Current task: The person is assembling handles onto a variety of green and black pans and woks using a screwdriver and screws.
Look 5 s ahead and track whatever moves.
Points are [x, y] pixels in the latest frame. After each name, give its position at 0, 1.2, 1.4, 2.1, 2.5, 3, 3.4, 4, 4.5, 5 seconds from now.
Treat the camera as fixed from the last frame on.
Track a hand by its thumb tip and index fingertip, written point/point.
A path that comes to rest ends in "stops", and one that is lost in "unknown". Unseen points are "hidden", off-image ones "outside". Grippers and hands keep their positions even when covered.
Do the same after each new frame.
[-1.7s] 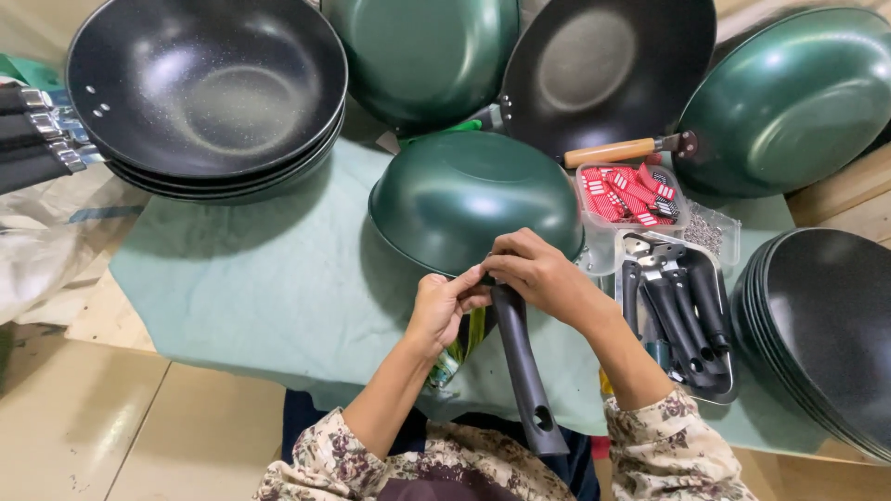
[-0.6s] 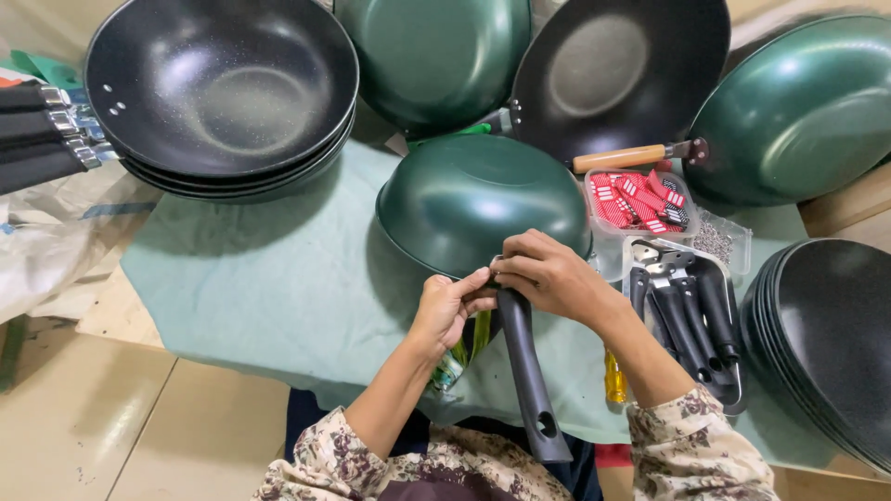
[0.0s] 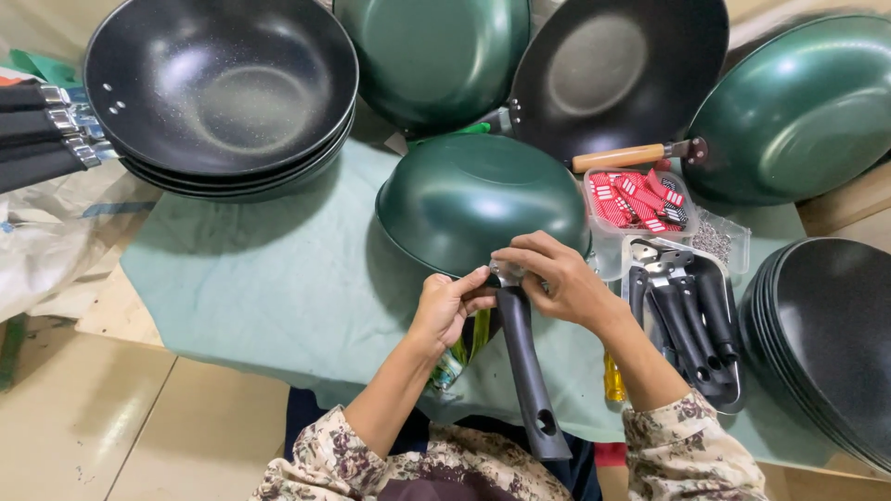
green wok with black interior and dark plastic handle: [483, 209] [484, 211] [483, 211] [483, 212] [479, 212] [476, 219] [451, 233] [431, 230] [443, 229] [441, 233]
left hand: [487, 271]/[491, 277] [485, 269]/[489, 281] [485, 270]/[488, 277] [482, 274]/[484, 282] [477, 277]/[479, 285] [472, 294]/[474, 299] [481, 313]/[483, 309] [476, 296]/[478, 314] [501, 292]/[502, 284] [508, 297]/[515, 296]
right hand: [530, 265]/[498, 262] [507, 272]/[492, 272] [495, 266]/[494, 274] [485, 272]/[494, 274] [481, 275]/[483, 276] [537, 316]/[529, 311] [536, 327]/[506, 322] [523, 358]/[524, 333] [584, 312]/[556, 312] [585, 296]/[553, 299]

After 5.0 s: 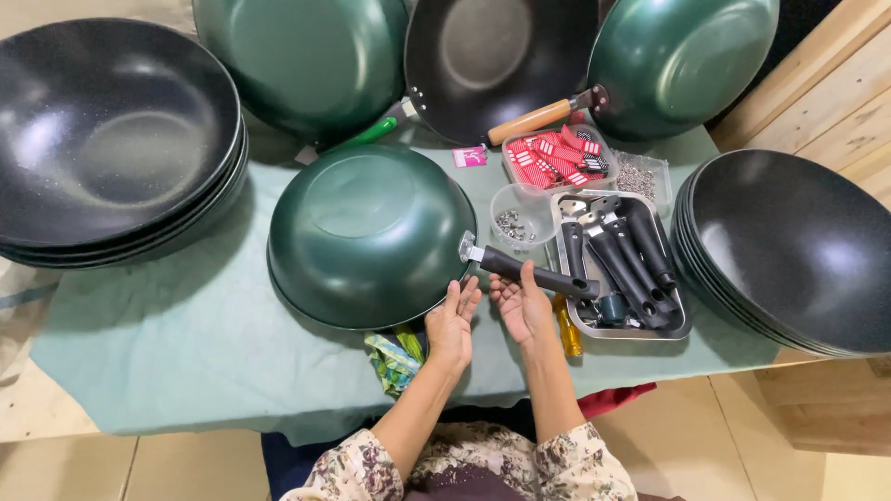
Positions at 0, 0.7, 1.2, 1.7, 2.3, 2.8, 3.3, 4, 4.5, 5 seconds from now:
green wok with black interior and dark plastic handle: [373, 237] [376, 238] [373, 234] [373, 234] [373, 234] [373, 234] [370, 230] [353, 247] [323, 264] [334, 209]
left hand: [456, 282]/[464, 279] [457, 289]/[473, 283] [493, 296]/[503, 284] [510, 266]/[516, 254] [534, 200]/[541, 195] [537, 199]/[543, 196] [481, 234]/[492, 221] [401, 318]/[415, 306] [250, 314]/[283, 294] [353, 85]/[326, 87]
right hand: [530, 262]/[503, 273] [526, 261]/[504, 271] [515, 285]/[502, 280] [534, 257]/[526, 250] [574, 183]/[571, 180] [562, 172]/[569, 169] [518, 283]/[521, 256] [524, 302]/[517, 273] [545, 313]/[538, 288] [554, 272]/[551, 277]

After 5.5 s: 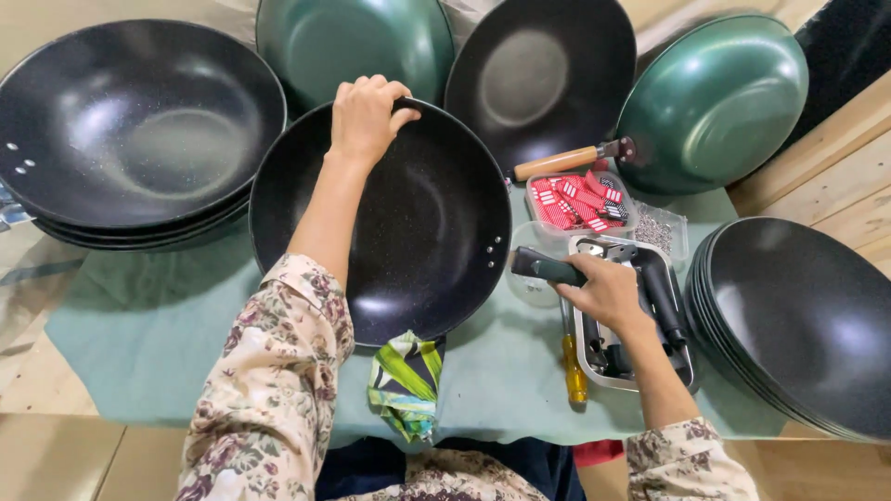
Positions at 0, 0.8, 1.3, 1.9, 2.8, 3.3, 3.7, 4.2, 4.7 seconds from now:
green wok with black interior and dark plastic handle: [380, 223] [364, 254] stops
yellow-handled screwdriver: [569, 345] [569, 345] [569, 345] [558, 342] [608, 395] [479, 340] [377, 260] [396, 252] [397, 252]
green patterned cloth: [406, 385] [406, 385] [406, 385] [414, 411] [515, 346] stops
left hand: [418, 112]/[405, 98] [399, 215]/[402, 203] [494, 372]/[511, 367] [428, 401]/[436, 403] [538, 350]/[558, 350] [488, 358]/[507, 352] [377, 244]/[363, 226] [381, 236]/[361, 225] [381, 236]/[369, 232]
right hand: [560, 284]/[564, 268] [532, 302]/[537, 279] [578, 369]/[577, 361] [549, 382]/[550, 365] [639, 464]/[634, 437] [506, 397]/[503, 376] [495, 328]/[485, 325] [488, 281]/[486, 268] [472, 280]/[482, 269]

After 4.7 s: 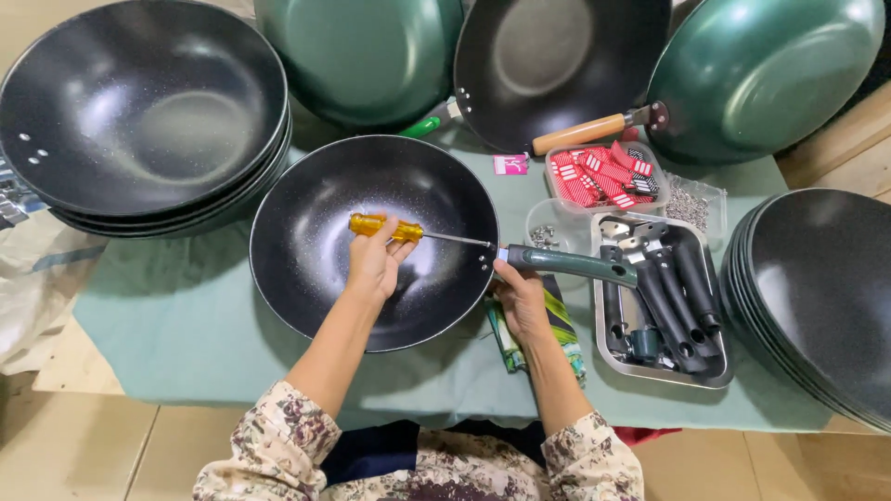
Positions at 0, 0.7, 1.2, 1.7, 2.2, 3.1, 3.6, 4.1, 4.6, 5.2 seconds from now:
left hand: [393, 215]/[382, 211] [406, 210]/[377, 201] [395, 205]/[368, 192] [394, 216]/[366, 196] [388, 204]/[371, 201] [386, 206]/[369, 189] stops
right hand: [488, 259]/[499, 248] [497, 264]/[507, 255] [495, 264]/[506, 254] [496, 286]/[507, 265] [496, 285]/[504, 256] [494, 273]/[509, 256] [497, 272]/[505, 257] stops

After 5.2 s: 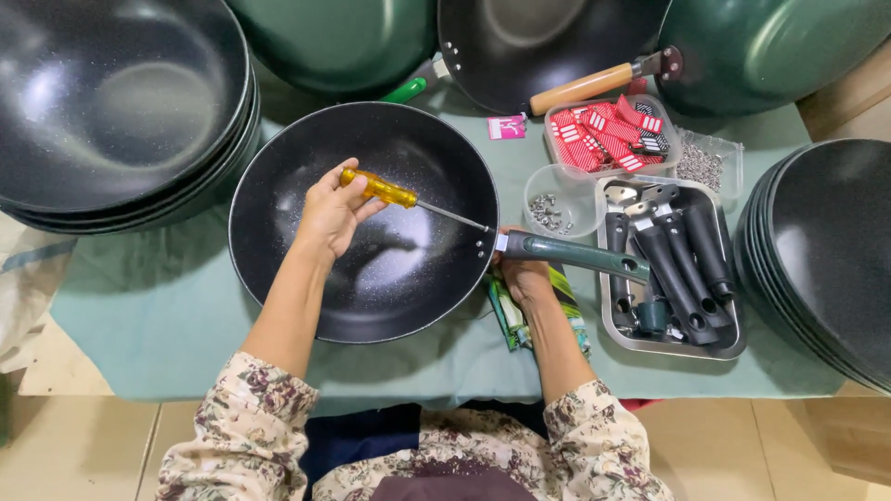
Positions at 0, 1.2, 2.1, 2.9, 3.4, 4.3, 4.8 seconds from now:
yellow-handled screwdriver: [405, 198] [407, 196] [407, 194] [405, 198] [379, 198] [391, 218] [393, 218]
left hand: [362, 175]/[353, 160] [371, 177]/[359, 154] [374, 174]/[362, 142] [370, 175]/[360, 149] [335, 178]/[326, 156] [348, 198]/[340, 180] [357, 200]/[346, 177]
right hand: [494, 243]/[499, 232] [496, 243]/[500, 231] [494, 245]/[498, 232] [495, 242]/[497, 233] [488, 265]/[500, 235] [476, 258]/[491, 242] [479, 255]/[491, 244]

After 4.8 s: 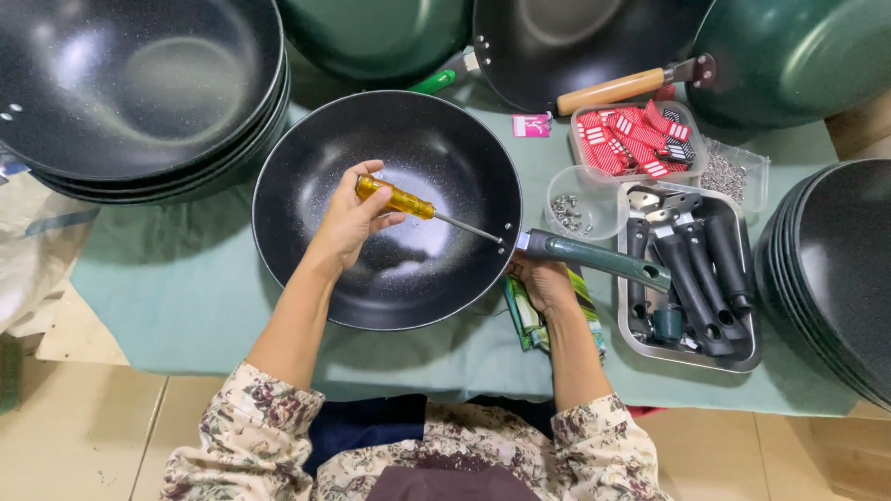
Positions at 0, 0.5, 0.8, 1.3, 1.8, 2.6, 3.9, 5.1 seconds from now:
left hand: [387, 188]/[376, 164] [381, 181]/[380, 171] [383, 209]/[382, 178] [388, 194]/[381, 171] [389, 184]/[375, 160] [385, 175]/[372, 152] [391, 174]/[374, 162] [400, 174]/[382, 146]

